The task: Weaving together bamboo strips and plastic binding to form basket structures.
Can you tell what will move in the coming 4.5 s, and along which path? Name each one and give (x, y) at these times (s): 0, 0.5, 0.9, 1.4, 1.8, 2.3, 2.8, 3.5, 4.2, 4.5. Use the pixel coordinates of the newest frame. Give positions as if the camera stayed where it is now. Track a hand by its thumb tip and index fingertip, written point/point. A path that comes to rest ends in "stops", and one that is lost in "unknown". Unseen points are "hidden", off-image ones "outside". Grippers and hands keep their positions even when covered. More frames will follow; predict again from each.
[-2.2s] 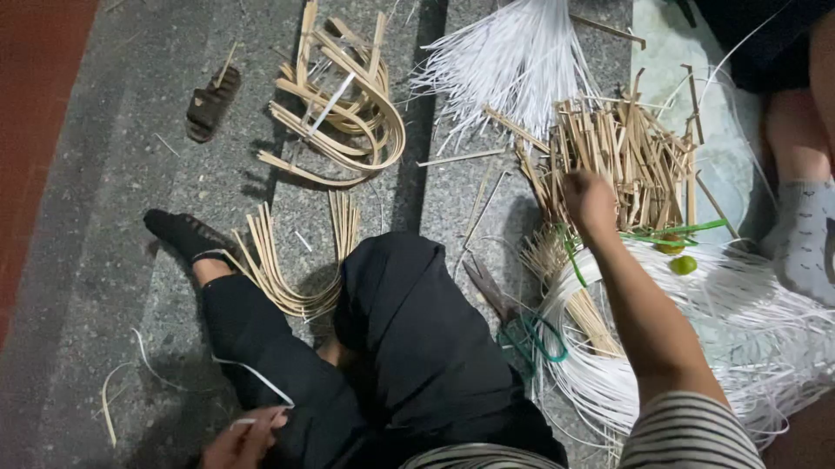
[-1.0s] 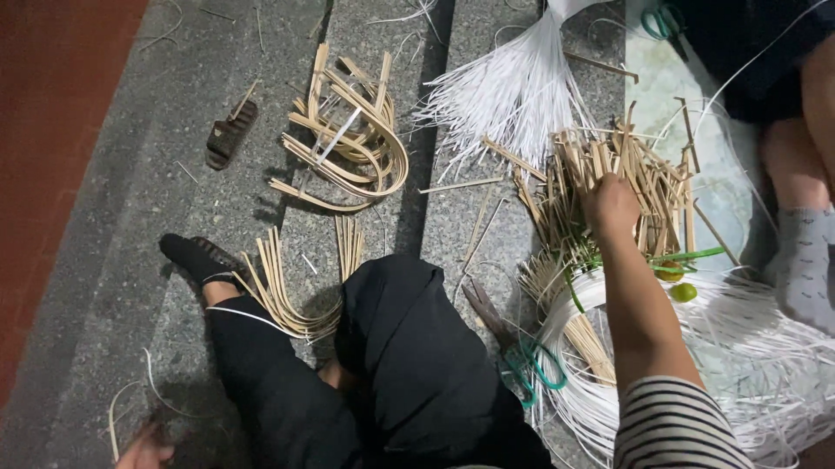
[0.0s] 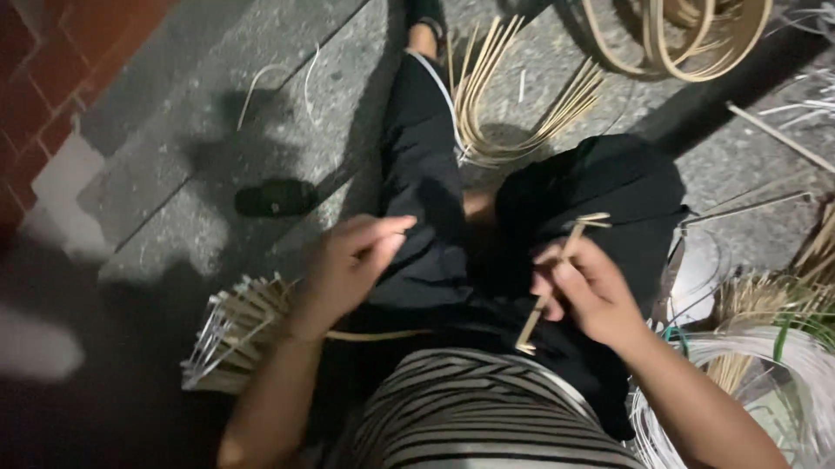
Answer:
bamboo stick with bent ends: (553, 280) (515, 254) (489, 289) (465, 304) (466, 300) (448, 285) (425, 262) (446, 279) (453, 297) (453, 296)
white plastic binding strip: (447, 99) (447, 99) (447, 99) (447, 99) (447, 99) (447, 99) (454, 93) (347, 205) (410, 212) (454, 184)
left hand: (398, 232)/(408, 216) (326, 187)/(335, 174) (379, 199)/(387, 185) (455, 256)/(465, 248) (462, 259)/(468, 253) (439, 245)/(436, 237) (414, 239)/(412, 230) (434, 237)/(429, 229) (450, 257)/(447, 247) (443, 249)/(446, 239)
right hand: (560, 270)/(548, 259) (528, 240)/(515, 241) (492, 275)/(485, 286) (462, 296)/(464, 303) (461, 287)/(462, 296) (496, 186)/(493, 180) (463, 116)/(468, 112) (451, 212)/(444, 210) (621, 211)/(619, 210) (624, 213)/(613, 208)

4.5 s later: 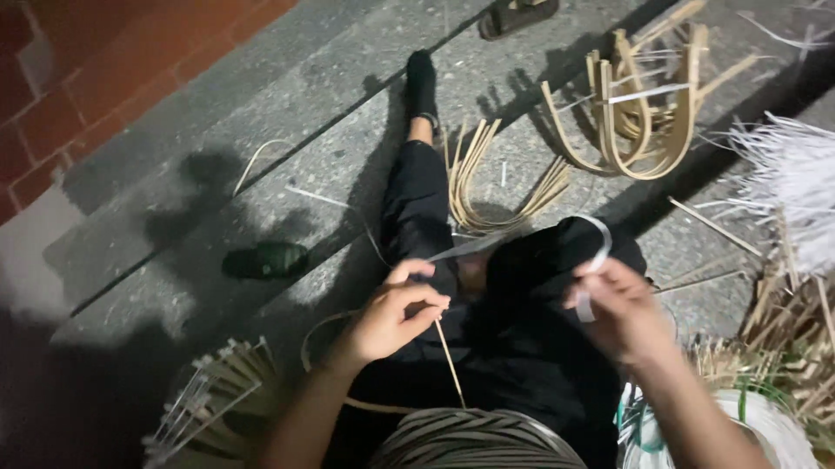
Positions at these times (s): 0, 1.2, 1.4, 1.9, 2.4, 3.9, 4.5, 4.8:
bamboo stick with bent ends: (449, 358) (457, 362) (458, 361) (461, 366) (461, 369) (461, 358) stops
white plastic binding strip: (450, 253) (438, 233) (438, 233) (417, 238) (405, 244) (391, 256) (387, 277) (432, 234)
left hand: (439, 313)/(442, 303) (450, 318)/(457, 310) (451, 319)/(459, 310) (460, 327)/(463, 315) (461, 331)/(468, 318) (460, 314)/(462, 307) (470, 324)/(468, 315) (466, 315)/(458, 312)
right hand: (593, 282)/(583, 277) (516, 305)/(502, 298) (507, 314)/(500, 311) (491, 328)/(486, 315) (491, 330)/(486, 316) (477, 347)/(478, 345) (485, 304)/(482, 297) (489, 313)/(494, 305)

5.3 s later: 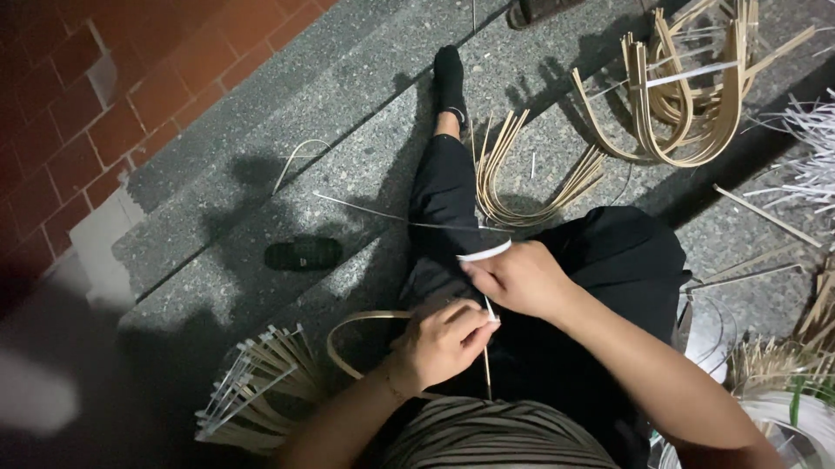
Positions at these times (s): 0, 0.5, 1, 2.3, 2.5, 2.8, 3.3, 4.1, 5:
bamboo stick with bent ends: (487, 361) (476, 350) (483, 353) (485, 354) (481, 361) (474, 349) (476, 341) (483, 360) (482, 357)
white plastic binding strip: (457, 228) (383, 273) (397, 265) (405, 268) (412, 266) (403, 262) (469, 325) (551, 232) (498, 343)
left hand: (493, 327)/(485, 321) (467, 300)/(475, 296) (472, 301)/(479, 296) (473, 322)/(473, 307) (469, 323)/(470, 315) (456, 308)/(457, 303) (457, 298)/(463, 295) (479, 324)/(463, 319) (459, 317)/(465, 306)
right hand: (478, 279)/(482, 278) (488, 301)/(478, 282) (486, 342)/(486, 336) (475, 293)/(484, 305) (472, 322)/(470, 329) (477, 311)/(477, 299) (519, 301)/(520, 297) (489, 291)/(485, 305) (484, 289)/(488, 305)

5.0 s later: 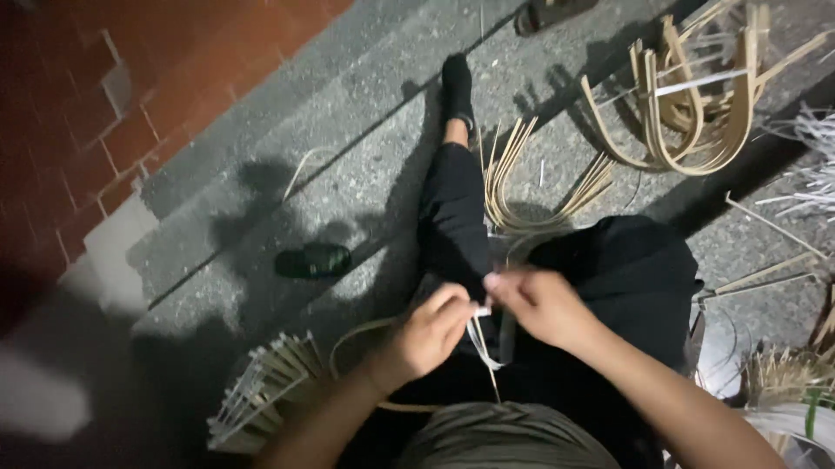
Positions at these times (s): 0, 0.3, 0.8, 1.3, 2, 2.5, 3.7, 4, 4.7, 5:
bamboo stick with bent ends: (487, 358) (468, 347) (457, 322) (446, 299) (521, 253) (539, 298) (536, 305) (561, 360) (573, 369) (548, 311)
white plastic binding strip: (504, 345) (522, 277) (530, 242) (521, 216) (514, 246) (606, 336) (681, 315) (662, 301) (680, 302) (686, 265)
left hand: (464, 319)/(470, 308) (439, 320)/(449, 305) unknown
right hand: (489, 291)/(494, 307) (463, 274)/(459, 286) (825, 324)/(814, 315) (493, 345)/(482, 308) (524, 260)/(532, 266) (500, 236)/(491, 248) (533, 346)/(533, 353) (512, 284)/(504, 302) (526, 287)/(520, 289) (586, 318)/(568, 308)

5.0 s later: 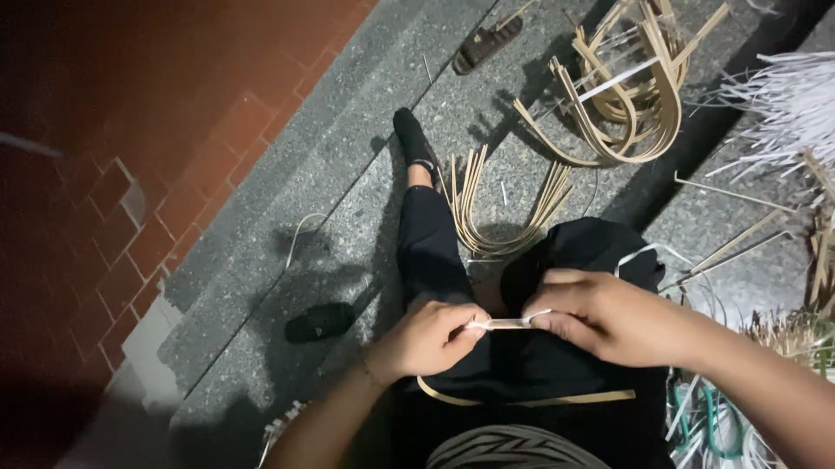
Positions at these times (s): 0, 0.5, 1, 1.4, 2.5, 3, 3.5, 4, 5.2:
bamboo stick with bent ends: (519, 323) (519, 321) (542, 341) (551, 344) (511, 314) (456, 272) (538, 385) (543, 349) (544, 368)
white plastic binding strip: (633, 255) (622, 239) (607, 322) (629, 330) (605, 277) (571, 351) (534, 383) (484, 366) (620, 397)
left hand: (482, 333)/(486, 329) (492, 331)/(484, 326) (479, 330)/(474, 328) (478, 331)/(483, 330) (456, 310)/(458, 310) (417, 289)/(408, 294) (475, 361)/(470, 348) (475, 334)/(466, 332) (480, 358)/(469, 351)
right hand: (544, 326)/(529, 319) (524, 325)/(526, 308) (491, 393)/(485, 399) (531, 280)/(518, 267) (474, 379)/(480, 366) (696, 410)/(681, 398) (490, 331)/(476, 332) (492, 375)/(492, 377) (502, 316)/(498, 317)

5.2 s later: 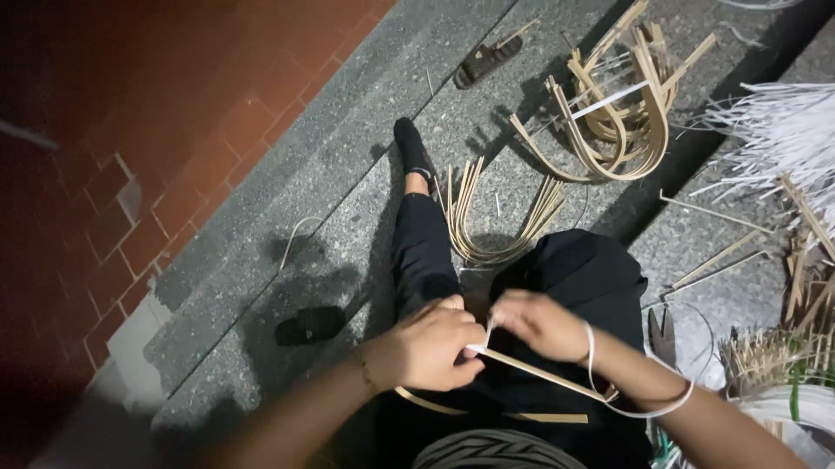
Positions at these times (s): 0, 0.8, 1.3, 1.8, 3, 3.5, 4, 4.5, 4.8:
bamboo stick with bent ends: (538, 373) (520, 372) (536, 393) (495, 346) (514, 357) (526, 383) (533, 364) (531, 368) (495, 331)
white plastic binding strip: (611, 404) (609, 285) (588, 286) (616, 300) (597, 248) (575, 303) (491, 366) (489, 368) (486, 343)
left hand: (475, 362)/(465, 354) (471, 366)/(460, 358) (480, 378)/(472, 364) (473, 352)/(459, 350) (465, 344)/(450, 340) (477, 364)/(471, 352) (482, 351)/(472, 350) (481, 349)/(471, 351) (466, 331)/(454, 333)
right hand: (497, 322)/(493, 324) (513, 284)/(513, 293) (516, 349)/(487, 333) (520, 374)/(513, 370) (729, 193)/(733, 208) (497, 341)/(483, 334) (501, 374)/(498, 380) (499, 380)/(491, 383) (514, 363)/(504, 367)

